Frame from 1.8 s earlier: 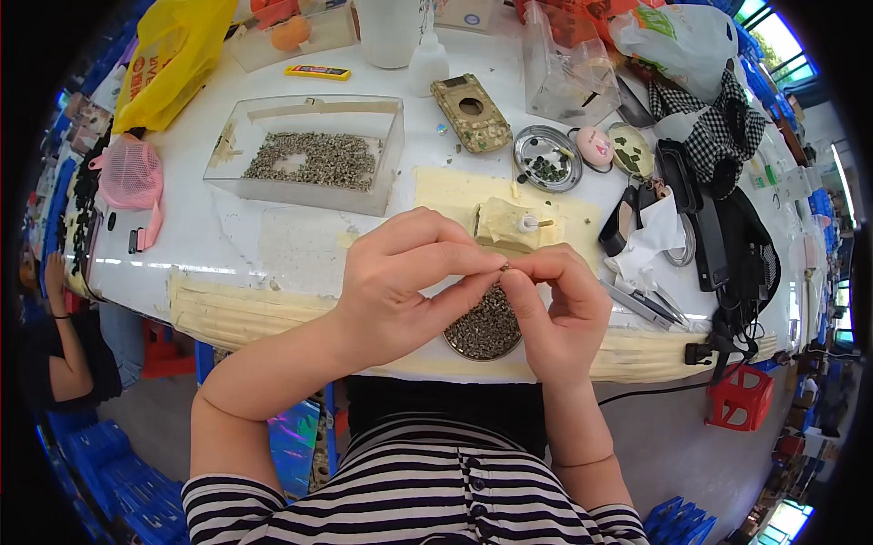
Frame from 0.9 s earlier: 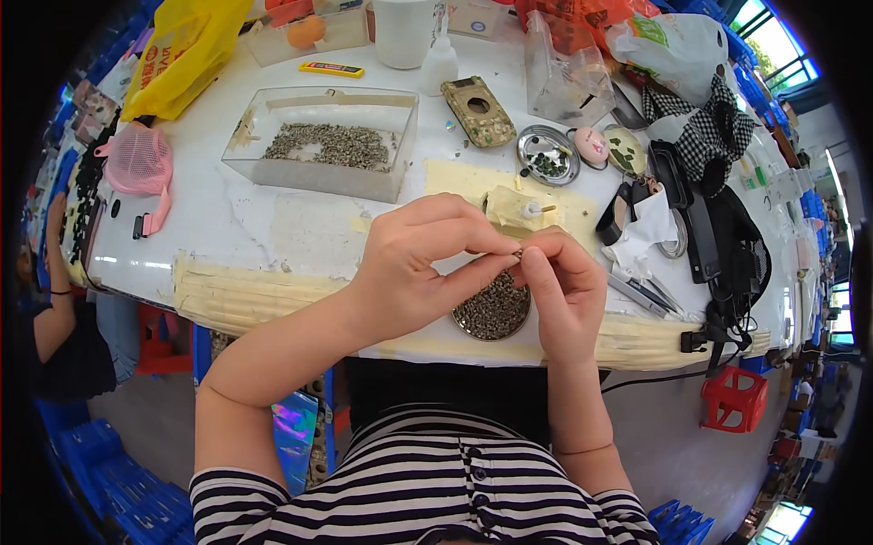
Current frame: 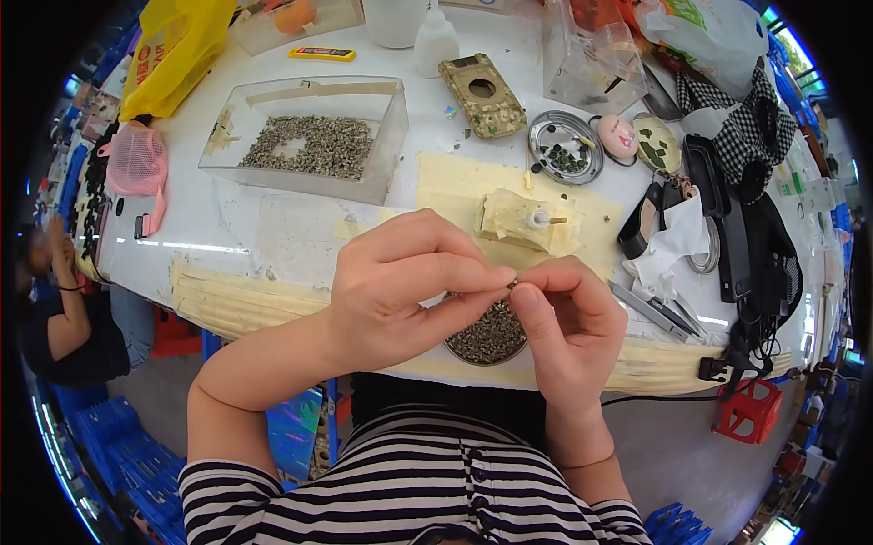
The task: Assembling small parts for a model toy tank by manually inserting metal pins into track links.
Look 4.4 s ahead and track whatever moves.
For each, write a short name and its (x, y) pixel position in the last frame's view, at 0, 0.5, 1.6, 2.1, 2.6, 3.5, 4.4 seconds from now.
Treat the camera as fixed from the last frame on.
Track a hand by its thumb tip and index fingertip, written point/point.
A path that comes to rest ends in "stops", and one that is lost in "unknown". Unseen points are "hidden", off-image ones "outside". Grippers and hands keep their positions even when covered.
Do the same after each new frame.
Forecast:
small olive track link piece: (514, 283) (511, 283) (504, 272) (507, 275) (511, 283) (507, 280) (499, 265)
thin needle applicator with tan handle: (554, 221) (554, 221) (554, 221) (554, 221) (554, 221) (554, 221) (556, 265)
left hand: (484, 289)/(506, 273) (482, 287)/(499, 270) (479, 279)/(494, 261) (480, 281)/(495, 263) (481, 286)/(498, 268) (480, 283)/(498, 268) (477, 272)/(486, 256)
right hand: (510, 295)/(515, 280) (500, 293)/(508, 269) (508, 293)/(518, 275) (511, 299)/(522, 280) (516, 287)/(505, 276) (525, 276)/(524, 272) (566, 259)/(578, 265)

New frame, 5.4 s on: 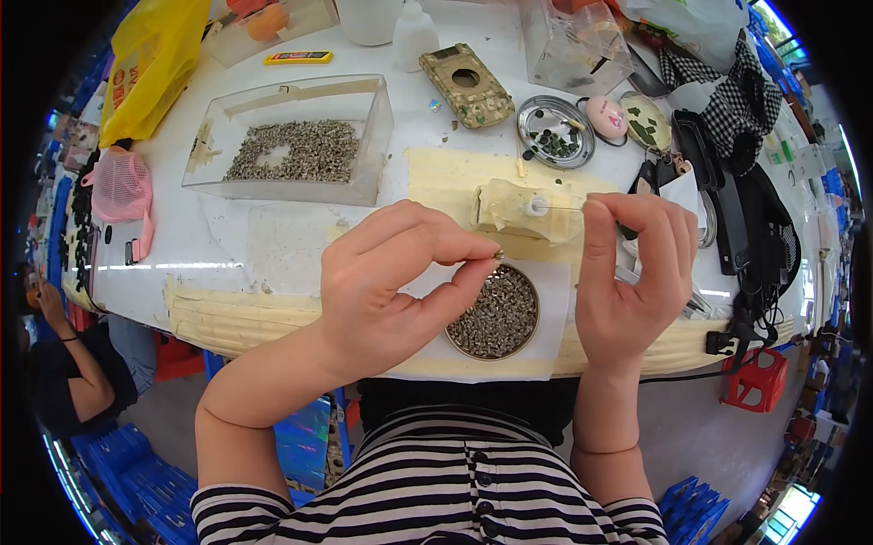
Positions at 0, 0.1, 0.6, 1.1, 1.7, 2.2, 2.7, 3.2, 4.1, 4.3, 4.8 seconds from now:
small olive track link piece: (498, 255) (499, 254) (501, 256) (504, 264) (506, 264) (512, 279) (501, 261) (503, 261) (514, 277) (504, 262) (506, 266)
thin needle applicator with tan handle: (573, 208) (553, 204) stops
left hand: (471, 262)/(483, 247) (471, 262)/(484, 246) (469, 262)/(486, 243) (476, 270)/(489, 252) (476, 269)/(490, 254) (478, 285)/(503, 265) (475, 270)/(489, 250) (475, 269)/(492, 252) (479, 283)/(500, 265) (476, 271)/(487, 253) (479, 275)/(494, 259)
right hand: (586, 206)/(598, 211) (565, 204)/(579, 203) (514, 278)/(506, 254) (501, 277)/(517, 260) (500, 281)/(500, 257) (504, 290)/(502, 277) (503, 282)/(512, 247) (512, 287)/(522, 269) (503, 292)/(508, 271) (507, 289)/(519, 264) (509, 281)/(505, 262)

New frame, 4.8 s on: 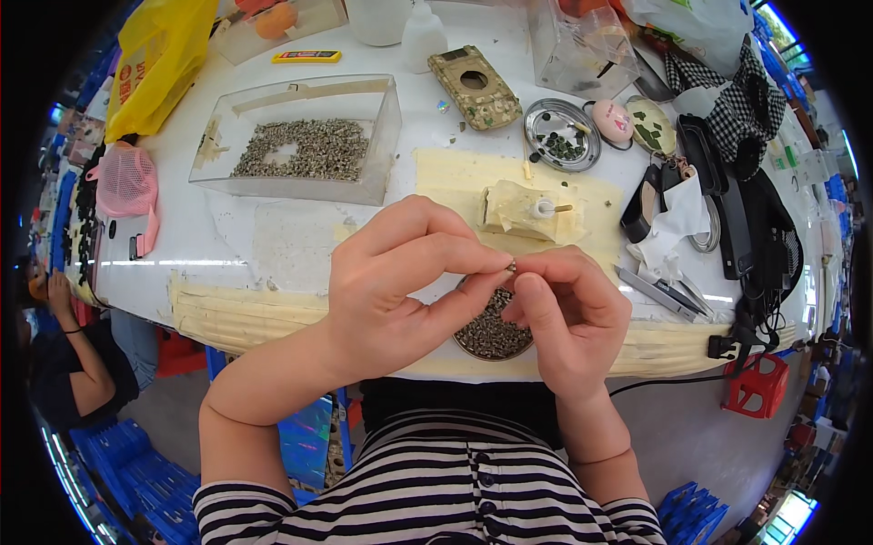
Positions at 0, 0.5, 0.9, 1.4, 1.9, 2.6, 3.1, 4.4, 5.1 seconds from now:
thin needle applicator with tan handle: (559, 208) (559, 208) (559, 208) (559, 208) (559, 208) (561, 206) (559, 252) (557, 209) (559, 211)
right hand: (515, 281)/(510, 263) (517, 282)/(527, 263) (504, 283)/(505, 263) (516, 288)/(526, 263) (510, 283)/(516, 256) (570, 214)/(584, 207) (575, 244)/(586, 245) (573, 213)/(588, 207) (514, 294)/(519, 258)

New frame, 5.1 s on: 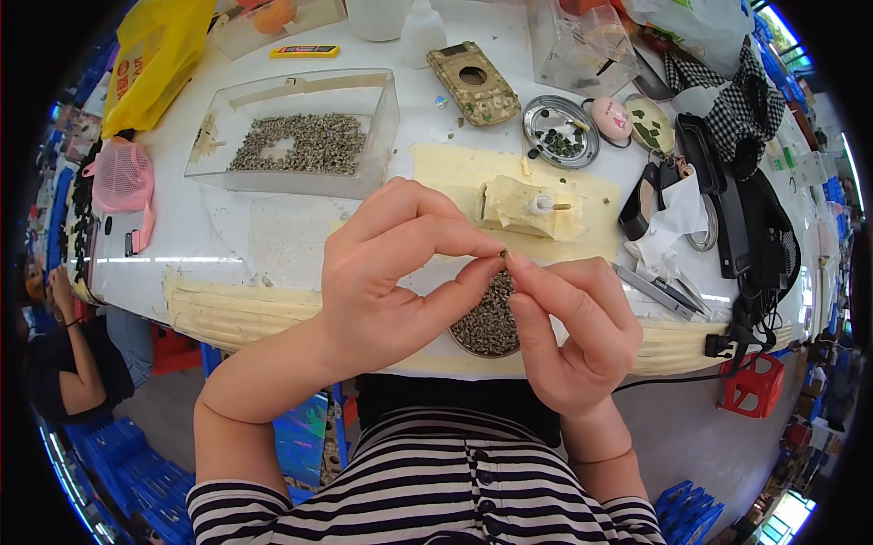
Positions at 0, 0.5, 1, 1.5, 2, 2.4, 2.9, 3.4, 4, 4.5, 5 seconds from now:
small olive track link piece: (503, 255) (510, 262) (518, 277) (504, 257) (508, 263) (510, 265) (502, 256) (512, 269) (514, 273) (504, 262) (514, 276)
left hand: (477, 262)/(490, 243) (481, 268)/(495, 252) (486, 278)/(507, 262) (476, 268)/(488, 249) (478, 270)/(495, 253) (481, 270)/(496, 255) (474, 263)/(488, 248) (479, 272)/(499, 258) (481, 274)/(502, 261) (475, 269)/(492, 252) (486, 279)/(505, 262)
right hand: (512, 290)/(517, 253) (505, 287)/(515, 255) (498, 296)/(500, 267) (498, 289)/(512, 252) (503, 285)/(517, 255) (502, 285)/(509, 251) (499, 290)/(510, 259) (503, 289)/(512, 258) (498, 288)/(500, 260) (498, 292)/(514, 265) (510, 285)/(506, 264)

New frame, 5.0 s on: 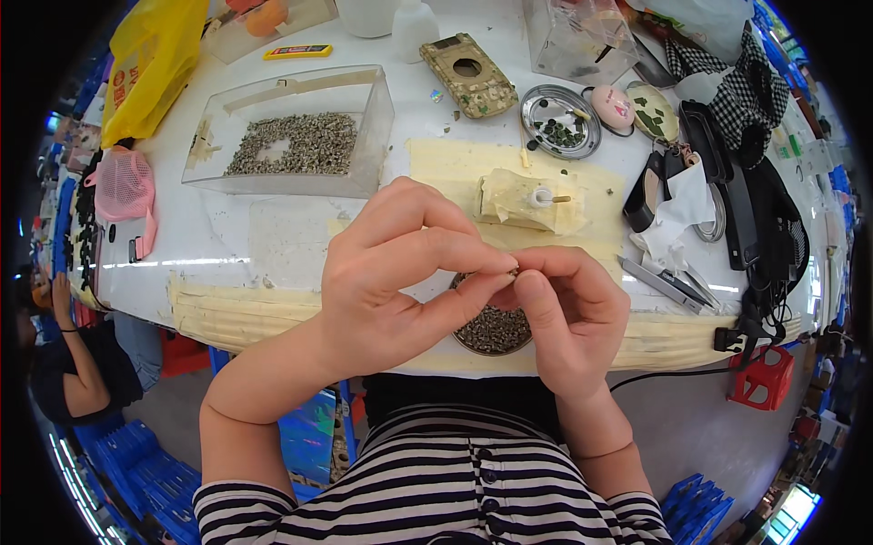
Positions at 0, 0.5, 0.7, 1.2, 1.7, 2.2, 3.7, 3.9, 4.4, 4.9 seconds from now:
small olive track link piece: (514, 272) (517, 271) (516, 272) (500, 260) (513, 265) (513, 267) (505, 246) (504, 246) (506, 250) hidden
thin needle applicator with tan handle: (558, 199) (558, 199) (558, 199) (558, 199) (558, 199) (558, 199) (552, 196) (565, 200) (559, 242) (556, 240)
left hand: (486, 277)/(503, 259) (484, 276)/(506, 258) (485, 274)/(509, 259) (475, 264)/(494, 248) (479, 269)/(502, 253) (479, 269)/(502, 253) (472, 257)/(487, 236) stops
right hand: (511, 282)/(506, 260) (518, 273)/(516, 268) (519, 272)/(515, 269) (510, 292)/(511, 260) (504, 285)/(513, 264) (501, 280)/(510, 252) (563, 203)/(576, 190) (577, 205)/(594, 201) (578, 228)/(589, 237) (576, 224)/(586, 235)

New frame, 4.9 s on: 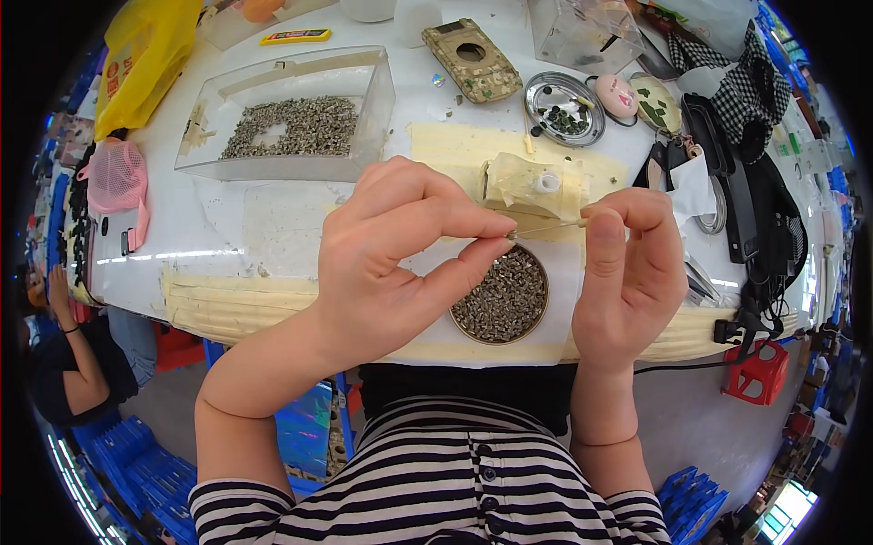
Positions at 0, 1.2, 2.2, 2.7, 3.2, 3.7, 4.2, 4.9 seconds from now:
small olive track link piece: hidden (508, 230) (518, 247) (514, 245) (504, 237) (516, 247) (515, 245) (513, 238)
thin needle applicator with tan handle: (563, 226) (564, 183) stops
right hand: (583, 210)/(593, 222) (514, 257)/(520, 223) (508, 263)/(514, 240) (510, 260)/(520, 230) (503, 266)/(519, 238) (509, 268)/(522, 238) (503, 263)/(513, 239) (515, 256)/(528, 224)

